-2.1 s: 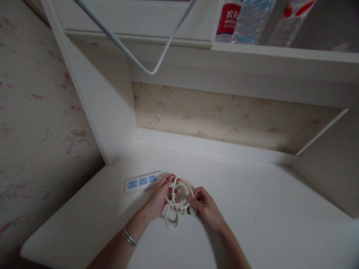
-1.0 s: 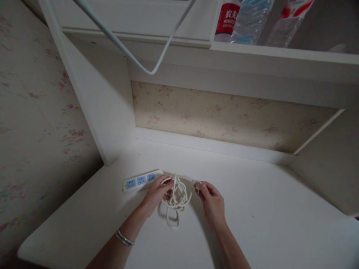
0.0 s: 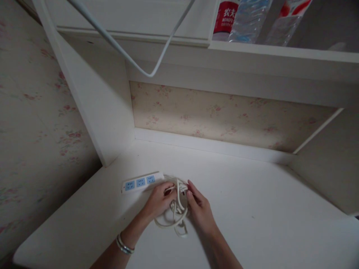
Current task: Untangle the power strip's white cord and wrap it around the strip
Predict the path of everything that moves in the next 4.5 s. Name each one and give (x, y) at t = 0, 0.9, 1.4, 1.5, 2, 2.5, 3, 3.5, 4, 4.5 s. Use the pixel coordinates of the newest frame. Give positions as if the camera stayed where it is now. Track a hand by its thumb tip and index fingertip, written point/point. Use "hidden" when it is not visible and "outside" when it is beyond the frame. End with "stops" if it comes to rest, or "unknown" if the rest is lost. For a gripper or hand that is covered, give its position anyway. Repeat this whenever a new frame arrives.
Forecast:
white power strip with cord: (179, 200) (179, 195) (182, 195) (186, 195) (186, 193) (184, 197) (183, 200) (182, 200) (173, 187) (170, 183)
left hand: (178, 191)/(179, 194) (169, 181)/(169, 186) (180, 193)/(183, 192) (182, 198)/(186, 193) (181, 199)/(184, 204) (179, 197)/(182, 192) (171, 195)/(179, 185) (179, 205)/(183, 187) (161, 185)/(166, 181) (160, 179)/(161, 177)
right hand: (186, 195)/(186, 183) (189, 192)/(187, 198) (200, 189)/(195, 192) (206, 186)/(201, 185) (218, 187)/(225, 181) (230, 185)/(235, 179) (221, 181)/(216, 175) (209, 184)/(205, 183) (213, 184)/(209, 181) (193, 200)/(184, 205)

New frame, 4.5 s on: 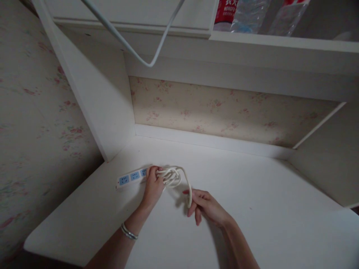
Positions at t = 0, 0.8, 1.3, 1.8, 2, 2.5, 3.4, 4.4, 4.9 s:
white power strip with cord: (171, 176) (175, 182) (177, 185) (179, 186) (178, 189) (177, 191) (176, 191) (175, 190) (173, 190)
left hand: (161, 173)/(162, 170) (164, 172)/(165, 170) (167, 180)/(170, 179) (177, 191)/(178, 189) (176, 182)/(180, 182) (178, 182)/(182, 184) (177, 183)/(181, 183) (176, 182)/(178, 181) (175, 180)/(178, 181)
right hand: (193, 192)/(184, 197) (217, 176)/(218, 175) (217, 176)/(217, 174) (209, 178)/(209, 176) (209, 178)/(209, 178) (197, 182)/(197, 181) (216, 177)/(216, 176) (205, 179)/(212, 167) (201, 181)/(210, 168)

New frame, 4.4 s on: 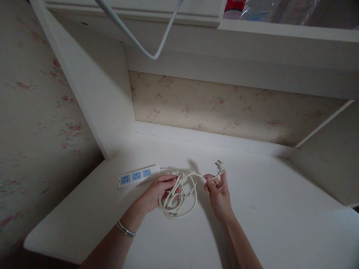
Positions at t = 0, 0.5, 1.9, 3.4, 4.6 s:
left hand: (178, 181)/(180, 180) (177, 179)/(180, 180) (179, 184)/(184, 180) (180, 186)/(184, 182) (181, 186)/(186, 185)
right hand: (208, 179)/(215, 166) (204, 180)/(212, 167) (213, 175)/(207, 174) (202, 180)/(201, 172) (189, 188)/(192, 183)

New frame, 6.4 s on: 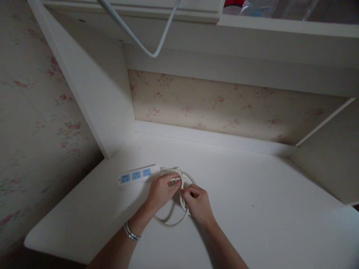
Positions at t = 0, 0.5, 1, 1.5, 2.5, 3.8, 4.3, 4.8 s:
white power strip with cord: (181, 191) (181, 183) (181, 184) (178, 174) (186, 176) (178, 176) (177, 179) (180, 177)
left hand: (180, 181)/(181, 177) (180, 181)/(181, 179) (178, 175)/(177, 176) (160, 164)/(160, 165) (177, 180)/(181, 170) (174, 180)/(173, 174) (172, 180)/(173, 180) (177, 187)/(183, 184)
right hand: (184, 191)/(185, 200) (181, 190)/(182, 193) (190, 180)/(188, 190) (191, 193)/(189, 183) (219, 180)/(212, 181) (229, 175)/(229, 172) (221, 174)/(217, 176) (215, 176)/(214, 175)

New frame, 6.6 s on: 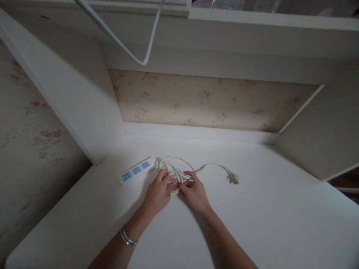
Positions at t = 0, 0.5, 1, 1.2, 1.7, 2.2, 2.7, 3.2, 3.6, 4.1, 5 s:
white power strip with cord: (175, 174) (177, 175) (180, 175) (180, 177) (181, 174) (182, 174) (185, 178) (190, 182) (187, 183) (180, 183) (173, 185)
left hand: (174, 182)/(173, 182) (173, 181)/(175, 178) (173, 184)/(171, 186) (169, 181)/(166, 187) (178, 188)/(181, 187) (169, 180)/(172, 179) (162, 177)/(151, 191) (150, 174)/(139, 190) (170, 180)/(175, 200) (175, 192)/(179, 191) (160, 188)/(167, 187)

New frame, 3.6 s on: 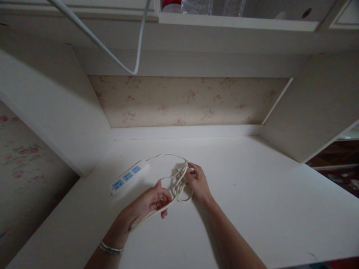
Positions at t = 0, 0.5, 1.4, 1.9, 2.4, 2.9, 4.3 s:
white power strip with cord: (179, 183) (172, 184) (164, 187) (167, 185) (176, 181) (168, 181) (159, 174)
left hand: (161, 182)/(168, 201) (166, 194)/(171, 192) (150, 192)/(158, 190) (151, 174)/(154, 174) (169, 189)/(168, 175) (155, 177)/(157, 177) (153, 177)/(150, 166)
right hand: (187, 171)/(188, 164) (179, 182)/(180, 166) (175, 184)/(174, 173) (202, 163)/(198, 162) unknown

